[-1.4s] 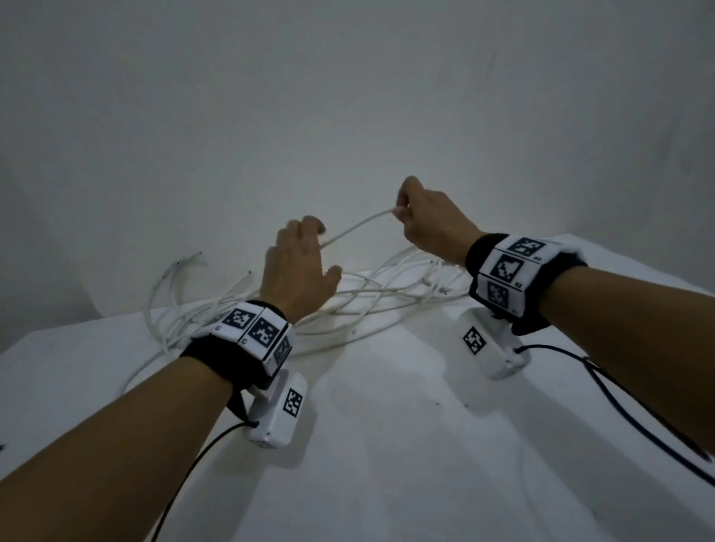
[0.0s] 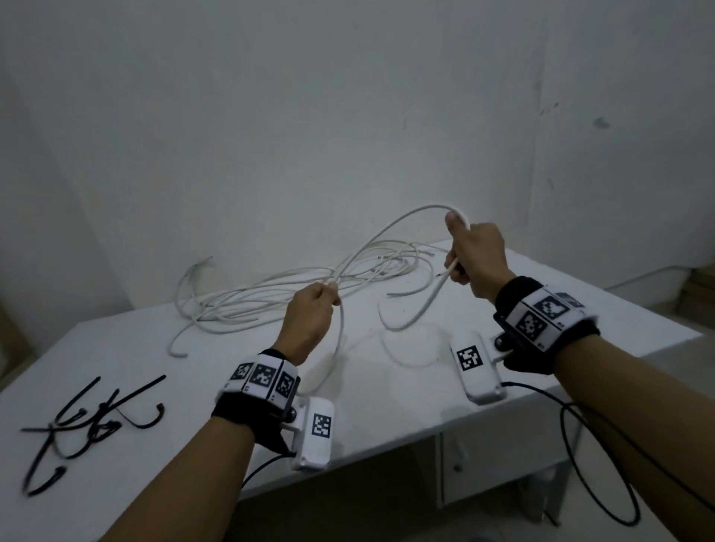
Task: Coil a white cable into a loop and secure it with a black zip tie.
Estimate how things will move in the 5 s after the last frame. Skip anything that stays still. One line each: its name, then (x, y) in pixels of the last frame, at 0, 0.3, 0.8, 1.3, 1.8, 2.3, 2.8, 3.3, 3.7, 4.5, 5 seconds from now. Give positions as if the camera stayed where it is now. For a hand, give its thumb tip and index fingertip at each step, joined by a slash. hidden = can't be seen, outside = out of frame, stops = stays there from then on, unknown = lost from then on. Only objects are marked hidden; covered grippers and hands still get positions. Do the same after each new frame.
white cable: (391, 227) (379, 270) (393, 328) (400, 307) (390, 302) (363, 289) (362, 288) (346, 275) (335, 302) (355, 321) (348, 324)
left hand: (332, 279)/(338, 301) (344, 282)/(343, 294) (347, 296)/(341, 297) (320, 281)/(327, 294) (355, 251)/(363, 266) (324, 261)/(339, 266) (319, 260)/(336, 268) (303, 254)/(316, 255) (289, 278)/(301, 281) (321, 291)/(334, 295) (317, 286)/(305, 268)
right hand: (450, 211)/(449, 249) (420, 253)/(400, 296) (373, 292)/(375, 228) (394, 261)/(397, 278) (384, 256)/(396, 271) (392, 276)/(397, 288) (400, 268)/(387, 276) (361, 324)/(353, 346) (385, 286)/(374, 281) (395, 287)/(379, 285) (374, 289)/(359, 289)

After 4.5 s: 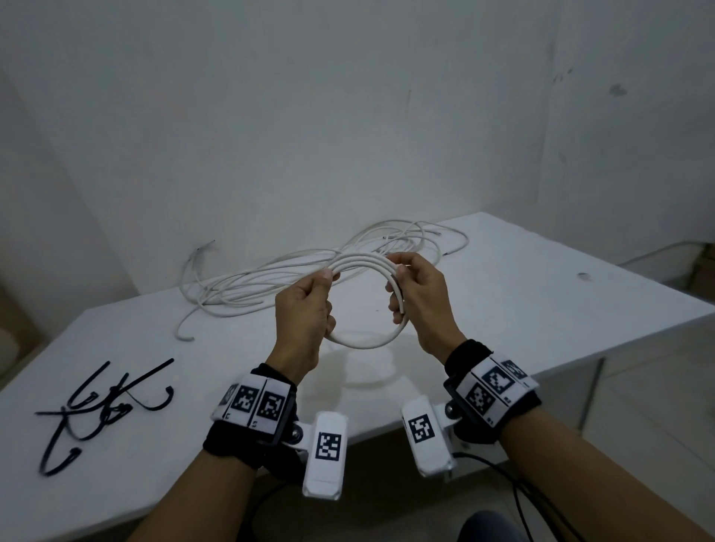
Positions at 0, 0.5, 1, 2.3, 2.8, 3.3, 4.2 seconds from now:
white cable: (362, 301) (355, 305) (352, 306) (312, 342) (211, 372) (89, 417) (254, 353)
left hand: (326, 271)/(339, 275) (322, 266)/(310, 248) (323, 265)/(327, 281) (286, 306)/(289, 317) (191, 322)/(176, 342) (72, 359)/(57, 382) (240, 299)/(221, 316)
right hand: (402, 265)/(386, 263) (380, 268)/(365, 268) (374, 266)/(363, 270) (332, 300)/(316, 297) (243, 316)/(237, 321) (178, 386)/(163, 391) (303, 369)/(300, 365)

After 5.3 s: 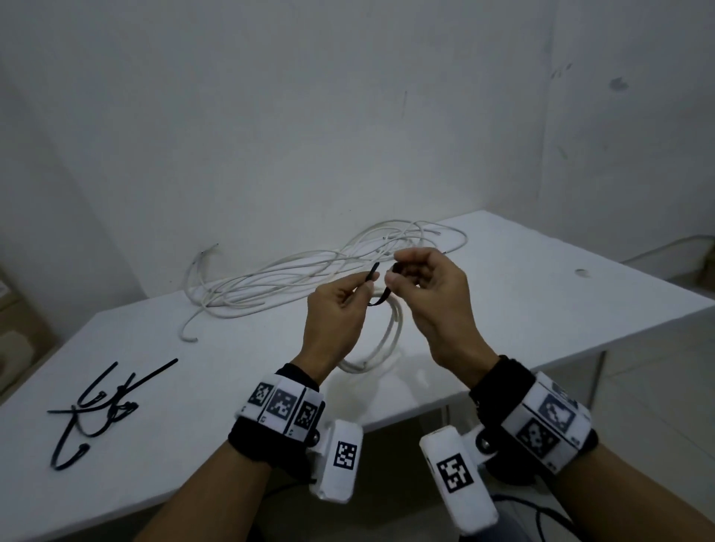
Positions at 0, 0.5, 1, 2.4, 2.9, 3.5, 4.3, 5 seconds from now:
white cable: (370, 330) (365, 318) hidden hidden hidden (374, 360) (377, 362) (369, 365)
black zip tie: (380, 300) (377, 302) (376, 308) (383, 313) (386, 319) (394, 318) (377, 273) (354, 275)
left hand: (367, 281)/(375, 269) (357, 285)/(367, 270) (360, 291)/(365, 276) (366, 302)/(367, 287) (371, 304)/(372, 288) (379, 299)/(398, 303) (373, 297)/(379, 310) (355, 296)/(355, 314)
right hand: (386, 275)/(394, 255) (389, 276)/(382, 259) (386, 283)/(379, 265) (397, 290)/(396, 286) (396, 293)/(395, 289) (390, 287)/(388, 286) (372, 234)/(376, 250) (354, 278)/(359, 296)

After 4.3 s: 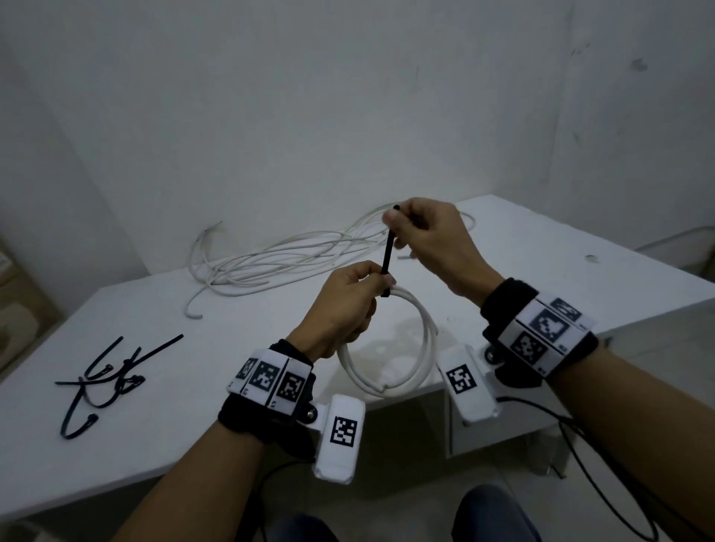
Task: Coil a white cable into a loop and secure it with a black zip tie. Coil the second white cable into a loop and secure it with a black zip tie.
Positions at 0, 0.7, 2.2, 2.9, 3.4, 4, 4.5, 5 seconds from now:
white cable: (387, 341) (378, 344) (379, 305) stops
black zip tie: (388, 253) (363, 254) (371, 267) stops
white cable: hidden hidden hidden hidden (339, 261) (332, 150) (349, 80) (397, 70)
left hand: (384, 276)/(389, 290) (365, 274)/(365, 292) (361, 311)/(347, 303) (349, 268)/(339, 265) (316, 275)/(314, 276) (273, 158)/(281, 163) (233, 121)/(253, 127) (343, 206)/(357, 216)
right hand: (386, 210)/(389, 227) (365, 257)/(369, 275) (404, 297)/(414, 291) (412, 248)/(410, 254) (376, 243)/(365, 241) (385, 144)/(395, 163) (445, 115)/(449, 146) (431, 72)/(419, 95)

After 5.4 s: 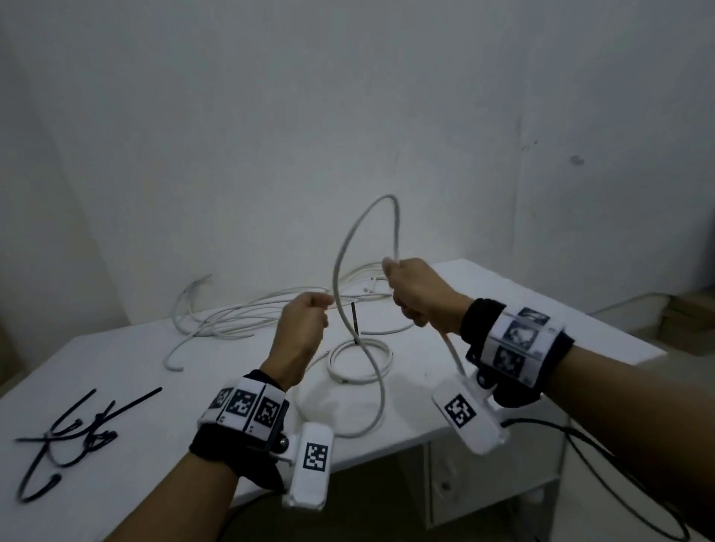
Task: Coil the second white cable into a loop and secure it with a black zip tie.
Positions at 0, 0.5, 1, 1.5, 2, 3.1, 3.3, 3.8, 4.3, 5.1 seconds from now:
white cable: (338, 268) (263, 320) (304, 338) (291, 339) (306, 351) (326, 341) (316, 338) (296, 364) (281, 386) (335, 402)
left hand: (319, 316)/(337, 305) (292, 250)/(310, 251) (290, 346)/(320, 322) (291, 330)/(300, 329) (280, 303)/(296, 307) (273, 320)/(290, 307) (298, 285)/(308, 293) (269, 283)/(282, 293) (244, 298)/(257, 308) (328, 336)/(340, 348)
right hand: (386, 264)/(390, 286) (379, 300)/(396, 308) (417, 292)/(422, 307) (353, 298)/(344, 311) (352, 286)/(369, 255) (324, 293)/(332, 307) (310, 285)/(318, 300) (336, 357)/(354, 373) (342, 357)/(347, 367) (335, 330)/(328, 322)

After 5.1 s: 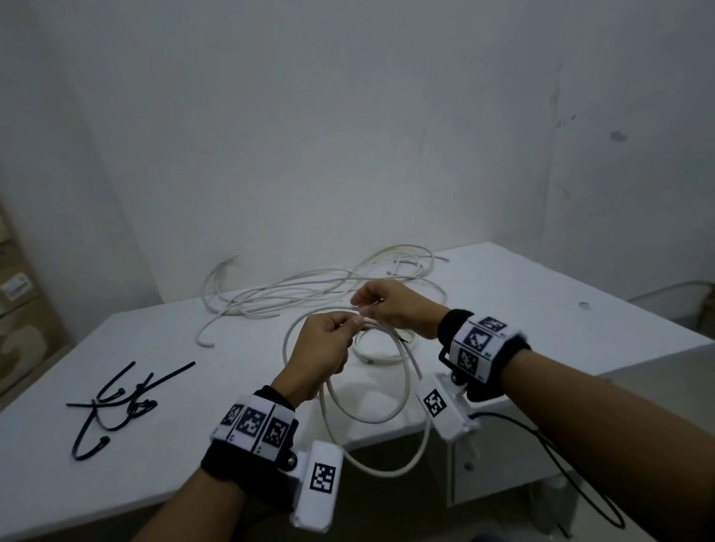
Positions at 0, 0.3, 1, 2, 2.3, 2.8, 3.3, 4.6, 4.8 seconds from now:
white cable: (363, 380) (367, 392) (382, 362) (392, 374) (394, 358) (384, 296) (356, 227) (366, 322) (366, 322)
left hand: (357, 315)/(369, 327) (336, 318)/(348, 329) (359, 312)/(371, 322) (384, 308)/(392, 316) (381, 302)/(353, 290) (354, 226)/(377, 252) (301, 188)/(319, 199) (313, 283)/(327, 295) (321, 283)/(332, 296)
right hand: (363, 310)/(356, 302) (420, 374)/(451, 380) (407, 301)/(401, 305) (382, 303)/(382, 315) (377, 293)/(378, 307) (362, 228)/(362, 237) (366, 305)/(357, 324) (404, 279)/(388, 284) (392, 280)/(383, 284)

